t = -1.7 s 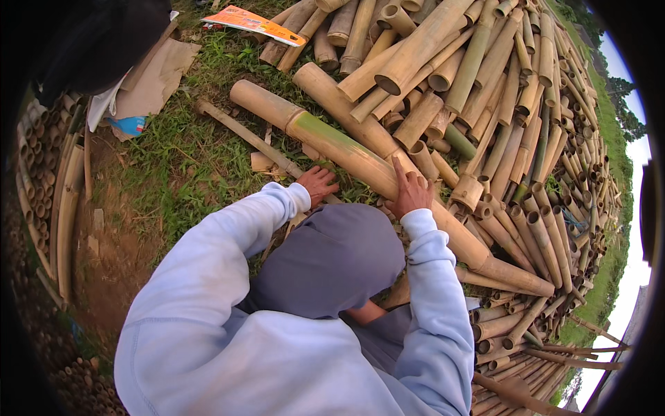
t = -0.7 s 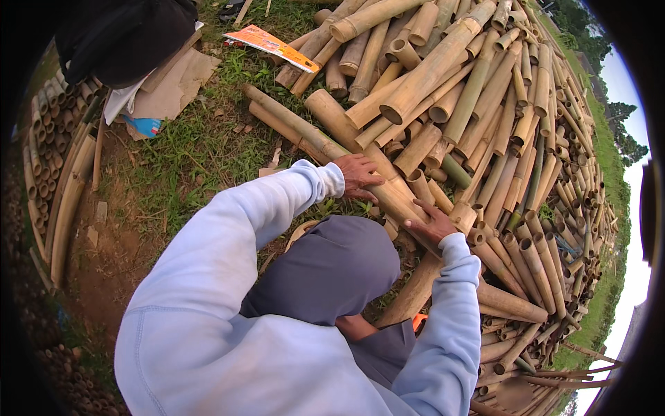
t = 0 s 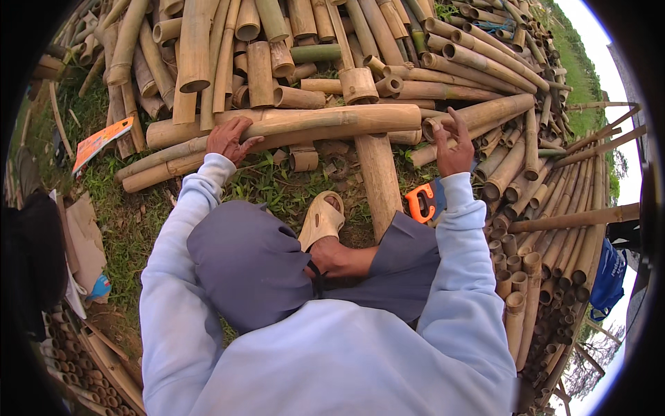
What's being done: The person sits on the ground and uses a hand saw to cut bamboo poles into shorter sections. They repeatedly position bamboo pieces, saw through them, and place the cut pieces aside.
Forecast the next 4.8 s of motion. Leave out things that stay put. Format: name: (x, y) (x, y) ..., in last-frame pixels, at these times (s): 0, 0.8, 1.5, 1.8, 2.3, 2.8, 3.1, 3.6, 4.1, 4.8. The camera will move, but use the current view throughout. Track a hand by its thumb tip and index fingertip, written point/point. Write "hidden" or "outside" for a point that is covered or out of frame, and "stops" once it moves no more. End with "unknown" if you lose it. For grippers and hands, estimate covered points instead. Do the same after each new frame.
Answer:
thin bamboo measuring stick: (237, 133) (233, 129) (233, 130) (233, 130) (239, 129) (240, 125) (245, 120) (242, 120) (235, 129) (239, 127)
hand saw with orange handle: (436, 196) (440, 184) (474, 176) (503, 186) (526, 197) (506, 224) (498, 219) (582, 217) (403, 140) (361, 136)
left hand: (260, 139)/(247, 123) (266, 131)/(259, 115) (277, 148)/(270, 121) (272, 145)/(268, 113) (267, 144)/(265, 113) (266, 140)/(261, 112) (269, 141)/(262, 113) (267, 141)/(261, 110) (271, 143)/(264, 113) (291, 141)/(291, 96)
right hand: (431, 127)/(440, 113) (408, 202)/(418, 198) (477, 181)/(474, 186) (492, 221)/(489, 219) (485, 260)/(487, 253) (504, 282)/(511, 280) (514, 247)/(520, 244) (567, 243)/(570, 245) (406, 193)/(411, 188) (363, 201)/(370, 193)

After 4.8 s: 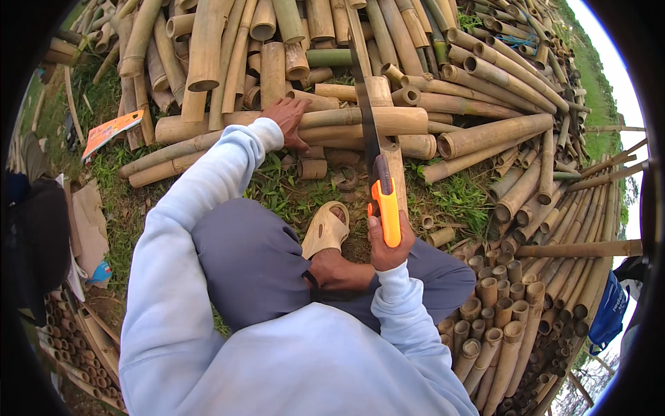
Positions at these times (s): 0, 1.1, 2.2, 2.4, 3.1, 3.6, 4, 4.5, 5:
thick bamboo pole: (286, 138) (291, 132) (293, 131) stops
hand saw with orange handle: (374, 151) (375, 183) (379, 218) (376, 127) (379, 212) (379, 223) (373, 162) (375, 170) (371, 131)
right hand: (370, 219)/(378, 211) (369, 242)/(376, 229) (375, 273)/(382, 254) (369, 187)/(372, 185) (373, 272)/(380, 254) (375, 275)/(378, 260) (368, 231)/(371, 220) (368, 237)/(372, 227) (364, 191)/(368, 186)

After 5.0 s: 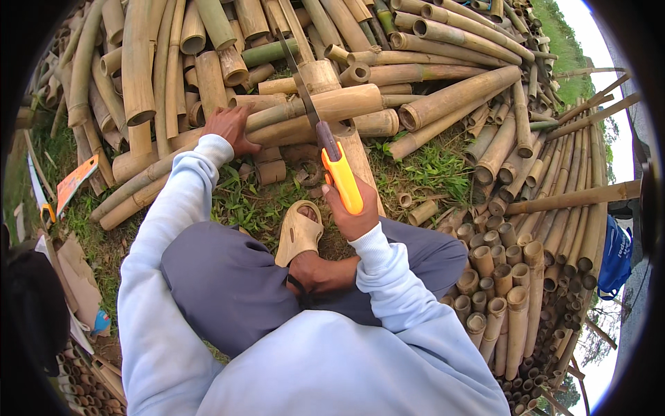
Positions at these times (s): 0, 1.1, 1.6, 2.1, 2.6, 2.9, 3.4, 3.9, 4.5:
hand saw with orange handle: (317, 120) (320, 125) (318, 124) (321, 126) (356, 230) (331, 139) (325, 123) (323, 124) (337, 180)
right hand: (323, 186)/(326, 179) (324, 196)/(329, 190) (324, 194)/(333, 189) (323, 195)/(331, 187) (362, 291)/(366, 279) (338, 213)/(343, 208) (333, 195)/(337, 189) (333, 198)/(337, 189) (347, 248)/(350, 236)

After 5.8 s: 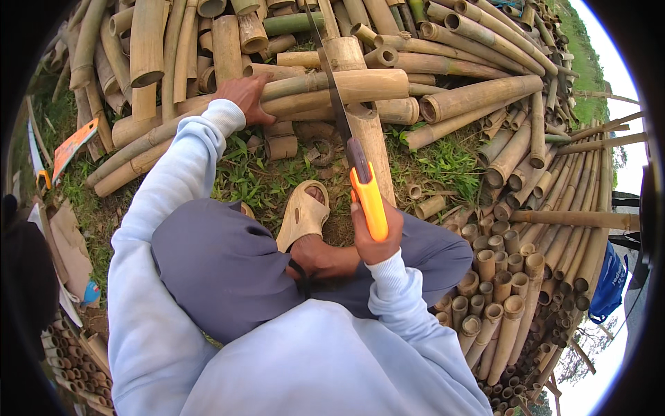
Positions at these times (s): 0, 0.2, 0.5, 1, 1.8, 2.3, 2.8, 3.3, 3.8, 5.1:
thin bamboo measuring stick: (208, 110) (202, 112) (207, 108) (206, 111) (199, 113) (192, 121) (202, 113) (202, 111) (201, 111) (208, 103)
hand saw with orange handle: (347, 136) (348, 151) (349, 138) (348, 141) (359, 200) (366, 213) (362, 216) (364, 224) (359, 216) (336, 108)
right hand: (355, 214)/(358, 205) (352, 223)/(356, 212) (355, 215)/(359, 204) (359, 216)/(361, 203) (365, 258)/(368, 237) (372, 273)/(374, 253) (363, 269)/(367, 249) (366, 279)/(369, 259) (363, 272)/(366, 253) (339, 186)/(344, 174)

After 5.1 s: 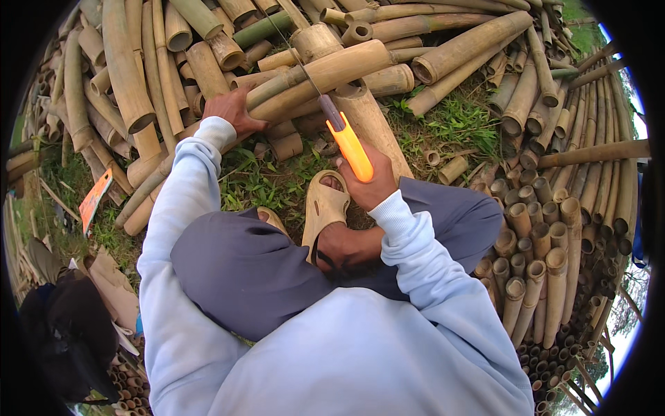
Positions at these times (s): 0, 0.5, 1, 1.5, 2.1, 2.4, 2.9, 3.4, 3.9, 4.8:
thick bamboo pole: (248, 116) (245, 117) (248, 116) (243, 125) (222, 132) (228, 129) (240, 119) stops
thin bamboo measuring stick: (203, 127) (200, 129) (198, 131) (181, 150) (171, 193) (188, 227) (232, 210) stops
hand saw with orange handle: (320, 96) (319, 95) (322, 98) (327, 103) (333, 97) (330, 98) (330, 107) (330, 119) (351, 154) (346, 151)
left hand: (261, 124)/(249, 86) (259, 121)/(246, 86) (262, 124)/(243, 96) (268, 122)/(254, 88) (269, 142)/(244, 134) (274, 176)/(256, 156) (272, 122)/(258, 91) (267, 122)/(252, 97) stops
right hand: (344, 169)/(346, 157) (342, 170)/(344, 158) (349, 175)/(353, 167) (351, 165)/(350, 154) (358, 159)/(355, 148) (352, 159)/(355, 156) (352, 178)/(355, 166) (357, 193)/(361, 187) (374, 222)/(377, 211) (369, 221)/(372, 213)

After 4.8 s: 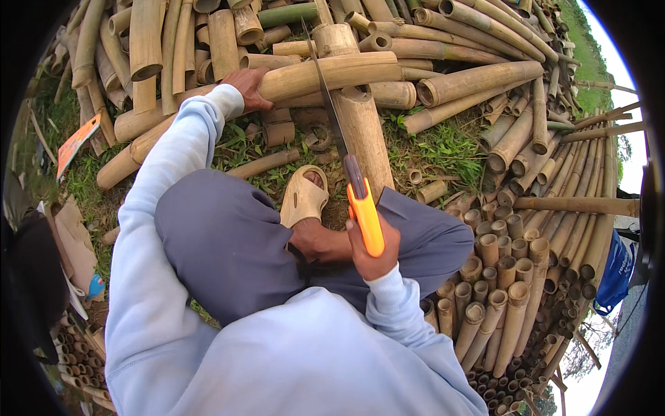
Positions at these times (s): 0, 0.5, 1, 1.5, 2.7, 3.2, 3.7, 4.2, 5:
hand saw with orange handle: (345, 152) (353, 189) (358, 198) (357, 189) (353, 195) (337, 113) (333, 103) (339, 125) (336, 115)
left hand: (270, 105)/(264, 79) (268, 107)/(265, 79) (269, 105)/(263, 81) (270, 106)/(266, 80) (267, 108)/(263, 83) (273, 105)/(268, 60) (260, 100)/(260, 69) (277, 120)/(273, 73) (275, 108)/(269, 82)
right hand: (351, 223)/(355, 216) (358, 246)/(362, 235) (362, 251)/(365, 234) (360, 242)/(363, 231) (356, 248)/(359, 233) (339, 176)/(342, 168) (330, 165)/(338, 163) (335, 189)/(343, 189) (340, 186)/(345, 184)

